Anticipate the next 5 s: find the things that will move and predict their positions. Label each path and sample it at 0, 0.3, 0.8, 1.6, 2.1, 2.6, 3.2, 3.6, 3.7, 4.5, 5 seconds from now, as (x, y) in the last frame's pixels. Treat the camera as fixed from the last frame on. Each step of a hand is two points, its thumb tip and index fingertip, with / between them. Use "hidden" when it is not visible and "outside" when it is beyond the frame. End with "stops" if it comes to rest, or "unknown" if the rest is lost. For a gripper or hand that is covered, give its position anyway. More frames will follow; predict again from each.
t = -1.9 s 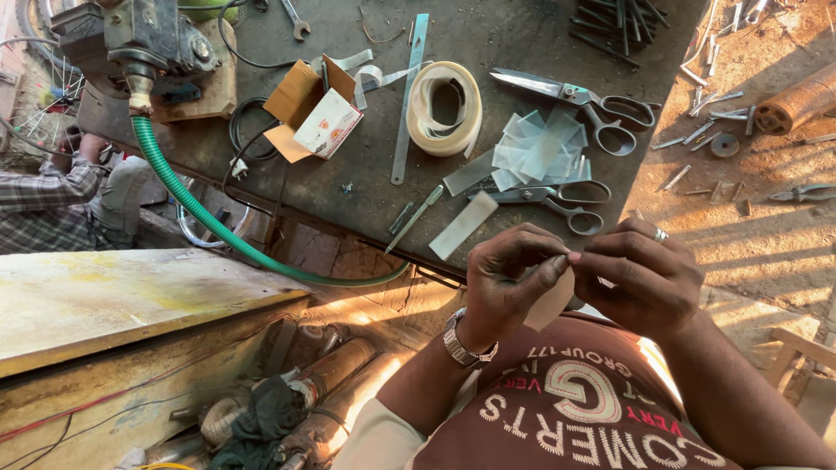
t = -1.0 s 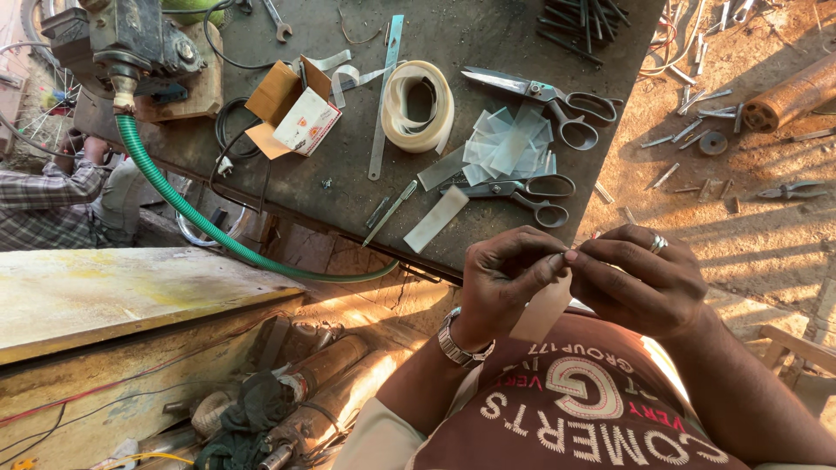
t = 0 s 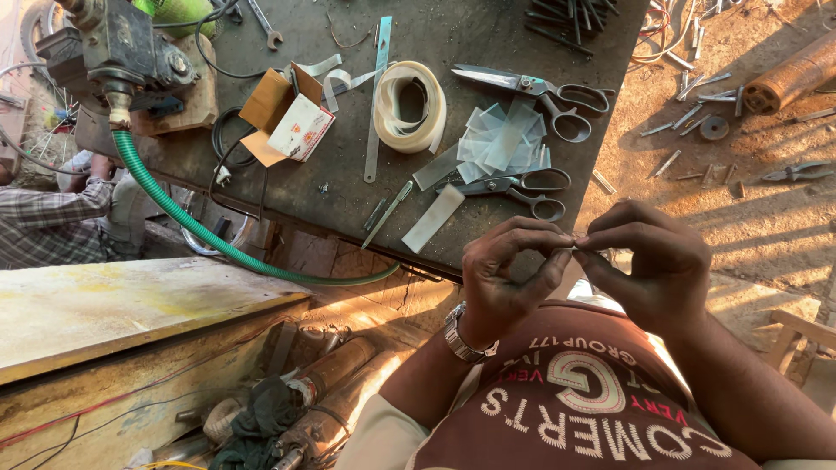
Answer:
translucent plastic strip: (572, 256) (571, 257) (572, 257) (591, 231) (577, 281) (572, 267) (565, 266) (561, 274) (559, 276) (587, 252) (580, 250)
left hand: (566, 254)/(566, 239) (567, 254)/(563, 241) (570, 255)/(565, 241) (564, 238)/(556, 233) (578, 229)/(581, 219) (577, 228)/(577, 221) (572, 235)/(574, 231) (572, 236)/(577, 228) (572, 236)/(576, 228) (588, 262)/(583, 241) (577, 240)/(577, 228)
right hand: (580, 256)/(584, 240) (575, 257)/(579, 242) (575, 253)/(581, 246) (592, 260)/(597, 252) (604, 237)/(602, 222) (593, 236)/(600, 214) (582, 233)/(586, 229) (578, 244)/(584, 231) (581, 246)/(585, 232) (593, 254)/(596, 244) (585, 236)/(593, 235)

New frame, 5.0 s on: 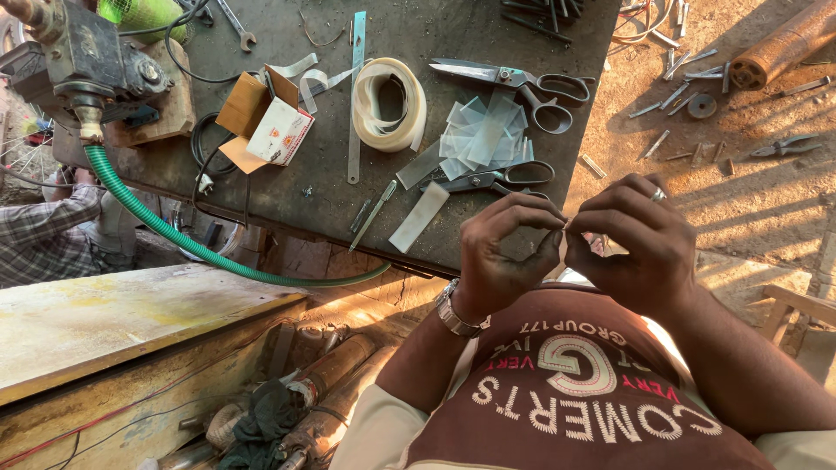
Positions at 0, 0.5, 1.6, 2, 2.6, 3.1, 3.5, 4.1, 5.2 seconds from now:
translucent plastic strip: (563, 244) (559, 241) hidden hidden (564, 253) (529, 203) hidden hidden (431, 210)
left hand: (560, 235)/(558, 223) (557, 236)/(559, 224) (537, 235)/(534, 228) (532, 228)/(527, 220) (558, 212)/(558, 207) (461, 219)/(453, 219) (422, 242)/(409, 231) (422, 243)/(412, 235) (385, 156)/(371, 151)
right hand: (568, 230)/(575, 229) (555, 240)/(567, 233) (535, 256)/(538, 230) (541, 250)/(543, 228) (581, 222)/(575, 207) (561, 178)/(559, 170) (459, 182)/(464, 169) (431, 190)/(439, 171) (453, 175)/(452, 170)

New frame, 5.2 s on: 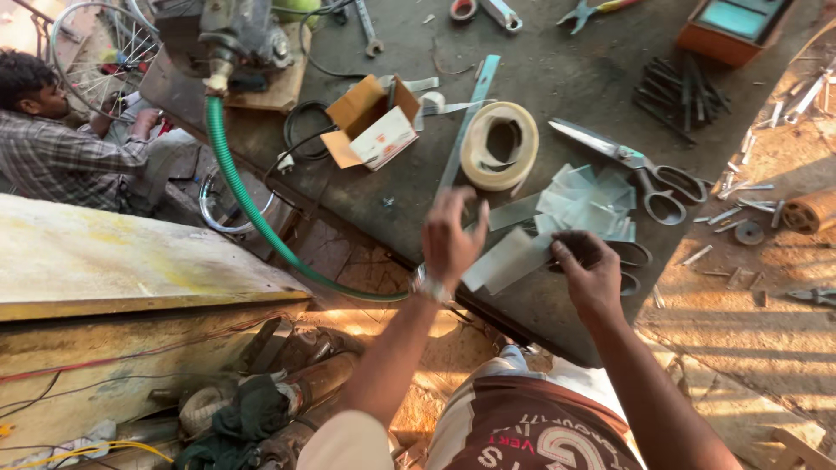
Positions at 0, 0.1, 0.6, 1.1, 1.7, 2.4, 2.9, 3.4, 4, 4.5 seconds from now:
translucent plastic strip: (520, 264) (527, 269) (558, 285) (536, 297) (517, 294) stops
left hand: (489, 198)/(476, 189) (497, 150)/(476, 141) (495, 123)/(482, 128) (506, 136)/(487, 135) (467, 131)/(466, 128) (485, 125)/(477, 110) (491, 116)/(493, 123) (478, 129)/(470, 120) (487, 135)/(483, 121) (491, 142)/(475, 129)
right hand: (549, 236)/(547, 231) (559, 240)/(557, 231) (591, 257)/(587, 247) (558, 273)/(551, 261) (566, 169)/(569, 159) (520, 137)/(529, 127) (524, 126)/(527, 119) (519, 137)/(532, 121) (507, 123)/(530, 101) (512, 115)/(523, 108)

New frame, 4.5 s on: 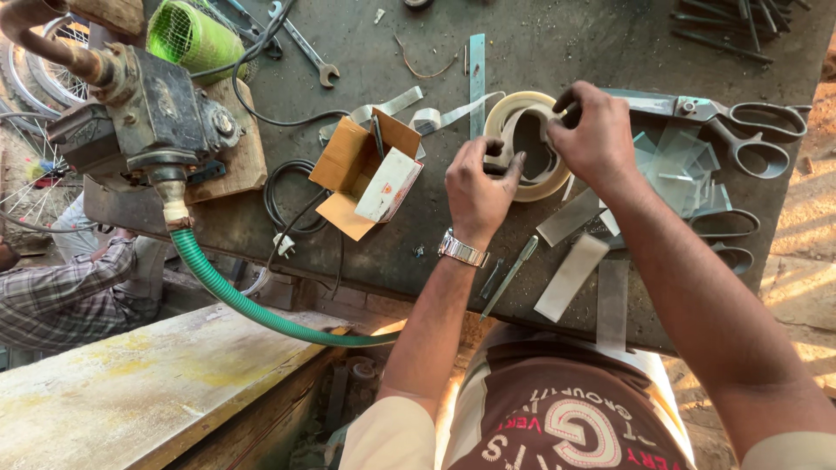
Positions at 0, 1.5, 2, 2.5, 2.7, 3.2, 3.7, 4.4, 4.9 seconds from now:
translucent plastic strip: (611, 304) (611, 304) (608, 310) (604, 307) (618, 302) (610, 321) (662, 347) (719, 348) (724, 350)
left hand: (527, 148)/(502, 139) (553, 296)/(549, 281) (601, 329)/(575, 332) (607, 323)/(596, 318) (594, 317)/(585, 315) (604, 313)/(594, 293) (644, 305)/(633, 287) (695, 305)/(682, 291) (702, 309)/(690, 296)
right hand: (543, 109)/(552, 95) (612, 302)/(624, 261) (599, 276)/(613, 244) (618, 285)/(611, 271) (627, 268)/(617, 249) (627, 275)/(621, 260) (658, 281)/(645, 267) (703, 284)/(701, 271) (709, 289)/(697, 270)

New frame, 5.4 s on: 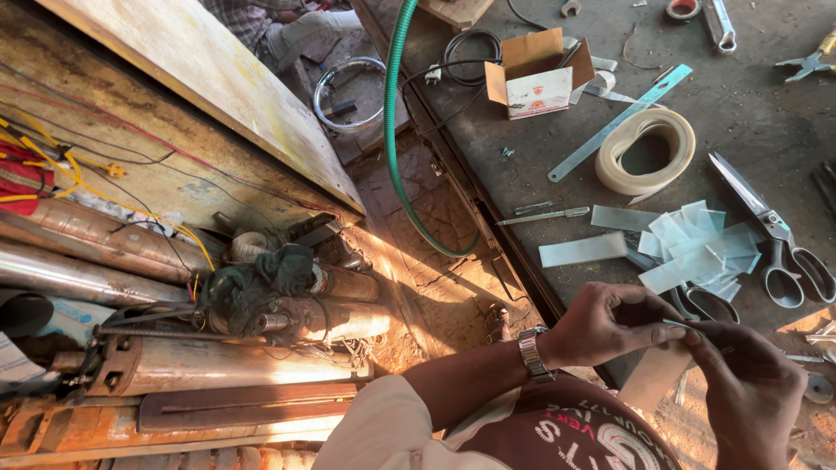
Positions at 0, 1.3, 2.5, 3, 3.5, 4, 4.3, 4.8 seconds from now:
right hand: (693, 340)/(698, 329) (683, 347)/(687, 335) (682, 342)/(688, 334) (680, 345)/(686, 335) (686, 349)/(692, 329) (688, 344)/(685, 340) (683, 342)/(690, 328) (752, 324)/(751, 327)

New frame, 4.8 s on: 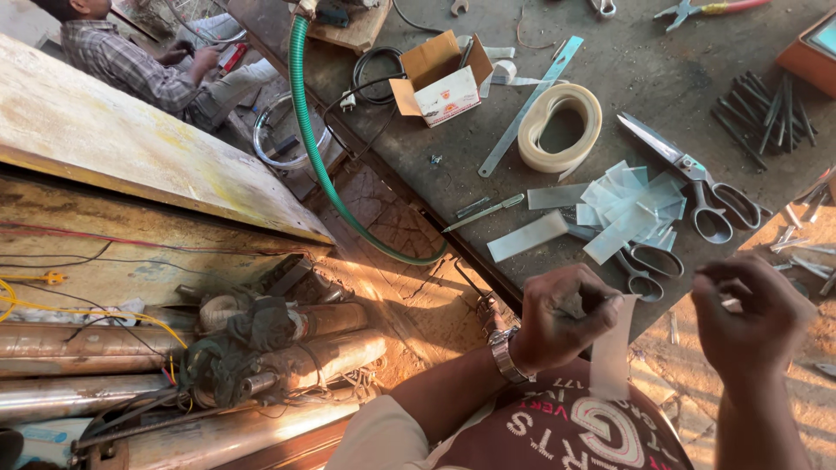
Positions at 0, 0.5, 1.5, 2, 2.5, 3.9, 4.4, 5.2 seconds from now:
translucent plastic strip: (611, 347) (620, 354) (630, 343) (618, 346) (625, 346) (618, 356) (615, 362) (607, 353)
left hand: (615, 302)/(608, 306) (630, 305)/(625, 305) (623, 297)/(625, 290) (620, 306)/(616, 287) (619, 303)/(622, 287) (622, 311)/(623, 303) (621, 313)/(624, 307) (622, 321)/(620, 311)
right hand: (690, 266)/(690, 270) (646, 312)/(647, 300) (643, 303)/(643, 289) (635, 303)/(639, 290) (649, 308)/(644, 297) (637, 318)/(638, 300) (635, 323)/(638, 309) (638, 323)/(640, 318)

